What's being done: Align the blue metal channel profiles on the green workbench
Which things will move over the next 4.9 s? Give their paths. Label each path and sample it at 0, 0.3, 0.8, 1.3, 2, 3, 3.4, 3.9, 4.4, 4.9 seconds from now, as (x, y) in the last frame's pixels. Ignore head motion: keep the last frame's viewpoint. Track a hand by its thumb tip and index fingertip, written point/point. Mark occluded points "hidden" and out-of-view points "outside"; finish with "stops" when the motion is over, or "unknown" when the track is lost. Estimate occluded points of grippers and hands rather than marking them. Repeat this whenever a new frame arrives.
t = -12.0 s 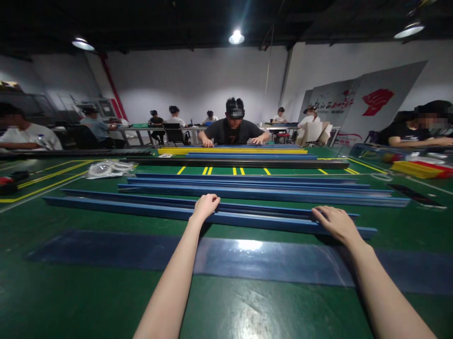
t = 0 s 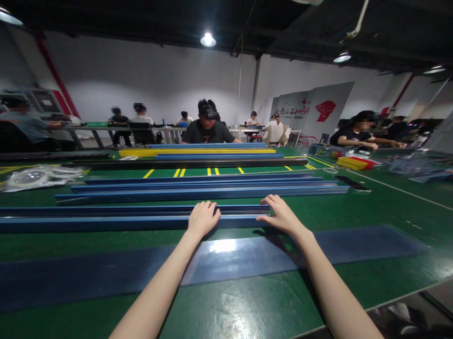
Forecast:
long clear plastic film strip: (207, 262) (207, 262) (210, 260) (211, 258) (202, 219) (192, 213) (186, 214) (172, 214) (163, 214) (158, 215)
left hand: (217, 209)/(216, 206) (218, 209)/(216, 205) (218, 209)/(216, 206) (222, 210)/(217, 207) (235, 203)/(236, 201) (238, 223)/(241, 209) (241, 227)/(242, 212) (234, 215)/(232, 208) (225, 207)/(220, 206) (232, 213)/(230, 206)
right hand: (256, 218)/(259, 208) (251, 237)/(255, 234) (252, 248)/(252, 238) (252, 243)/(252, 236) (252, 209)/(253, 210) (275, 197)/(276, 199) (259, 205)/(261, 199) (259, 207)/(260, 209) (255, 209)/(261, 211) (242, 215)/(243, 209)

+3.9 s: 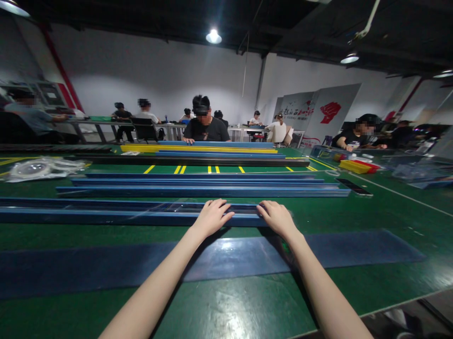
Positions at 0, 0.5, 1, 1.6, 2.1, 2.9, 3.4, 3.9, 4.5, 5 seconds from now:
long clear plastic film strip: (170, 210) (161, 210) (156, 211) (151, 212) (153, 211) (155, 211) (153, 211) (151, 211) (149, 211) (145, 211)
left hand: (233, 214)/(231, 207) (224, 206)/(219, 205) (231, 212)/(229, 205) (213, 202)/(211, 203) (232, 216)/(232, 206) (232, 213)/(229, 204) (218, 211)/(217, 202) (222, 206)/(219, 200) (226, 212)/(225, 204) (216, 209)/(219, 201)
right hand: (258, 206)/(260, 209) (254, 208)/(261, 211) (241, 214)/(242, 208) (250, 209)/(255, 213) (244, 214)/(243, 210) (238, 217)/(240, 207) (261, 203)/(264, 210) (246, 212)/(248, 212) (250, 209)/(250, 210) (263, 203)/(264, 208)

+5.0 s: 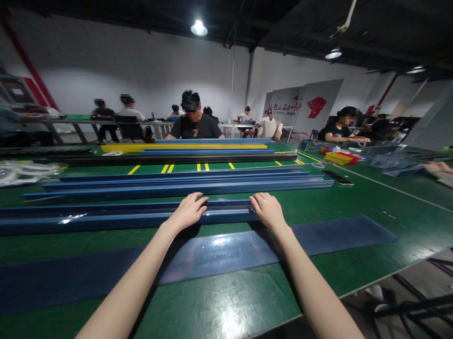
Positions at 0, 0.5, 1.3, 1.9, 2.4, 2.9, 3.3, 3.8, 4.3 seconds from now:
left hand: (205, 207)/(207, 199) (202, 204)/(210, 200) (227, 219)/(229, 210) (224, 217)/(228, 210) (222, 216)/(228, 210) (222, 216)/(228, 210) (222, 216)/(228, 210) (222, 216)/(223, 213) (222, 216)/(221, 212)

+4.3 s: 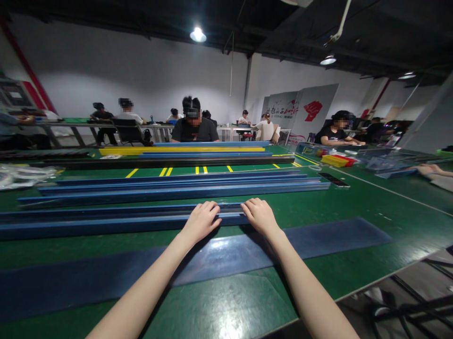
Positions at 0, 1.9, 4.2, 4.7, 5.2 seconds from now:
long clear plastic film strip: (118, 217) hidden (185, 239) stops
right hand: (242, 205)/(245, 211) (337, 187)/(335, 188) (336, 184)/(336, 186) (334, 188)/(337, 191) (334, 200)/(333, 201)

